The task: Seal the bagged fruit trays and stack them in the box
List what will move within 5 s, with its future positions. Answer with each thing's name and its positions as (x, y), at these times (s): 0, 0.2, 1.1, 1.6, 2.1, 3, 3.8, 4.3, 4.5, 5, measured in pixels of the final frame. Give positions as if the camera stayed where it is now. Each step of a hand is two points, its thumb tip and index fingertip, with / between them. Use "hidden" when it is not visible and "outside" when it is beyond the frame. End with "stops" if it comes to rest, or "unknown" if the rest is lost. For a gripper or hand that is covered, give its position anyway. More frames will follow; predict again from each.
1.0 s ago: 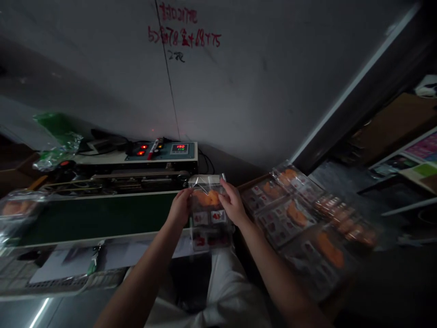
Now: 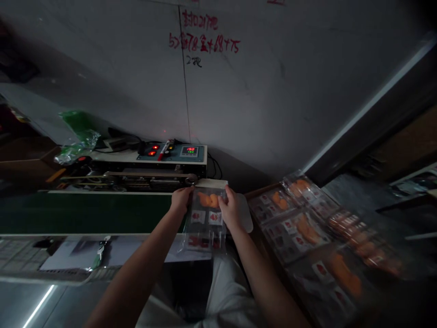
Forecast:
bagged fruit tray: (206, 218) (196, 218) (184, 221) (184, 221) hidden hidden hidden hidden hidden hidden
bagged fruit tray: (296, 236) (296, 236) (296, 236) (291, 233) (316, 230) (218, 220) (190, 219) (163, 220) stops
bagged fruit tray: (331, 284) (331, 284) (331, 284) (331, 284) (331, 284) (331, 284) (331, 284) (331, 284) (333, 279) (362, 261)
right hand: (220, 197)/(223, 186) (214, 196)/(217, 185) (276, 204)/(275, 202) (317, 224)/(320, 227) (320, 206)/(317, 208) (232, 197)/(234, 188) (207, 193)/(211, 185) (255, 209)/(252, 203) (354, 248)/(354, 249) (391, 255)/(388, 256)

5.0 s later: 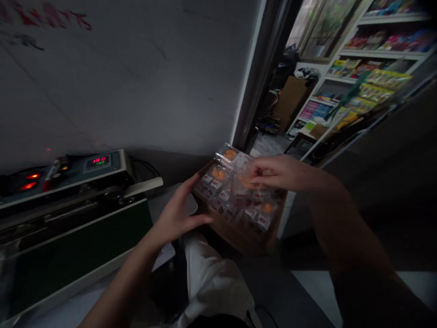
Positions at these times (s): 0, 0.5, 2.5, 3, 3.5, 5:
bagged fruit tray: (242, 194) (167, 219) (54, 268) (54, 268) (54, 268) hidden
bagged fruit tray: (259, 219) (259, 219) (256, 215) (223, 195) (132, 241) (107, 237)
left hand: (206, 218)/(198, 182) (146, 199)/(150, 197) unknown
right hand: (252, 182)/(254, 183) (173, 191)/(180, 170) (264, 192)/(267, 192) (232, 187)/(238, 189) (183, 167)/(189, 170) (151, 195)/(152, 190)

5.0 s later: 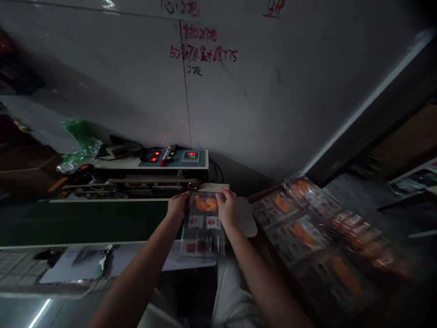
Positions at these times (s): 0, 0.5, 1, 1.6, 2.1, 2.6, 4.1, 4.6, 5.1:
bagged fruit tray: (203, 223) (181, 225) (181, 225) (181, 225) (181, 225) (181, 225) hidden hidden hidden
bagged fruit tray: (335, 284) (335, 284) (335, 284) (335, 281) (380, 275) (228, 234) (190, 226) (156, 220) (156, 220)
left hand: (192, 192)/(189, 194) (155, 201)/(154, 202) (191, 209)/(190, 203) (218, 225)/(216, 219) (319, 273)/(312, 205) (219, 205)/(215, 198) (180, 195)/(178, 196) unknown
right hand: (218, 194)/(219, 190) (214, 200)/(219, 197) (353, 266)/(355, 271) (362, 274)/(361, 273) (398, 232)/(399, 246) (244, 202)/(246, 188) (206, 197)/(208, 189) (301, 233)/(301, 231) (360, 271)/(365, 276)

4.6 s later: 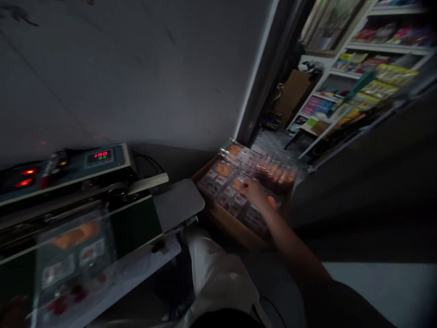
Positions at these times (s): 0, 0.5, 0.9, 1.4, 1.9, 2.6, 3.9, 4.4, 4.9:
bagged fruit tray: (263, 212) (263, 212) (275, 205) (188, 216) (158, 234) (145, 228) (74, 264) (8, 285) (8, 285)
right hand: (239, 190)/(239, 189) (275, 196)/(277, 197) (283, 185)/(284, 189) (203, 174)/(201, 175) (176, 194)/(170, 183) (175, 190)/(172, 180) (139, 204)/(138, 196) (205, 186)/(205, 184) (234, 160)/(237, 157)

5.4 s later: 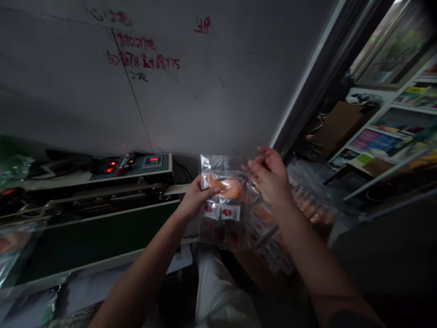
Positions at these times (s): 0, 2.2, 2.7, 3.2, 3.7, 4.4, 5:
bagged fruit tray: (222, 205) outside outside outside outside hidden hidden
bagged fruit tray: hidden (256, 221) (232, 202) (190, 225) (186, 228) (173, 228) (125, 238)
left hand: (220, 190)/(216, 179) (144, 219)/(142, 213) (229, 198)/(225, 179) (174, 200)/(174, 202) (169, 197)/(167, 202) (156, 201)/(154, 202) unknown
right hand: (249, 164)/(255, 149) (275, 208)/(275, 209) (252, 167)/(253, 167) (200, 198)/(200, 189) (197, 200)/(196, 192) (186, 199)/(186, 192) (231, 189)/(232, 187)

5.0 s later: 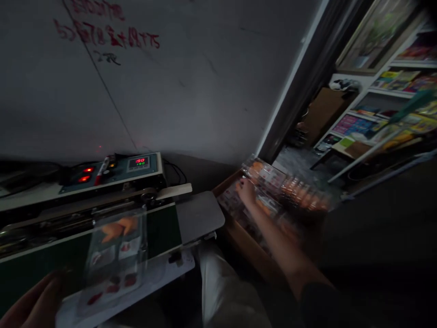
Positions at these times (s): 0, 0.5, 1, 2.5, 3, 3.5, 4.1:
bagged fruit tray: (234, 198) (240, 190) (210, 234) (150, 248) (100, 268) stops
bagged fruit tray: (257, 217) (257, 217) (257, 217) (257, 217) (257, 217) (255, 215) (235, 217)
right hand: (228, 186)/(229, 183) (251, 175)/(250, 175) (232, 171)/(228, 165) (181, 199)/(180, 193) (187, 201)/(188, 194) (272, 203)/(272, 203) (243, 174)/(239, 174)

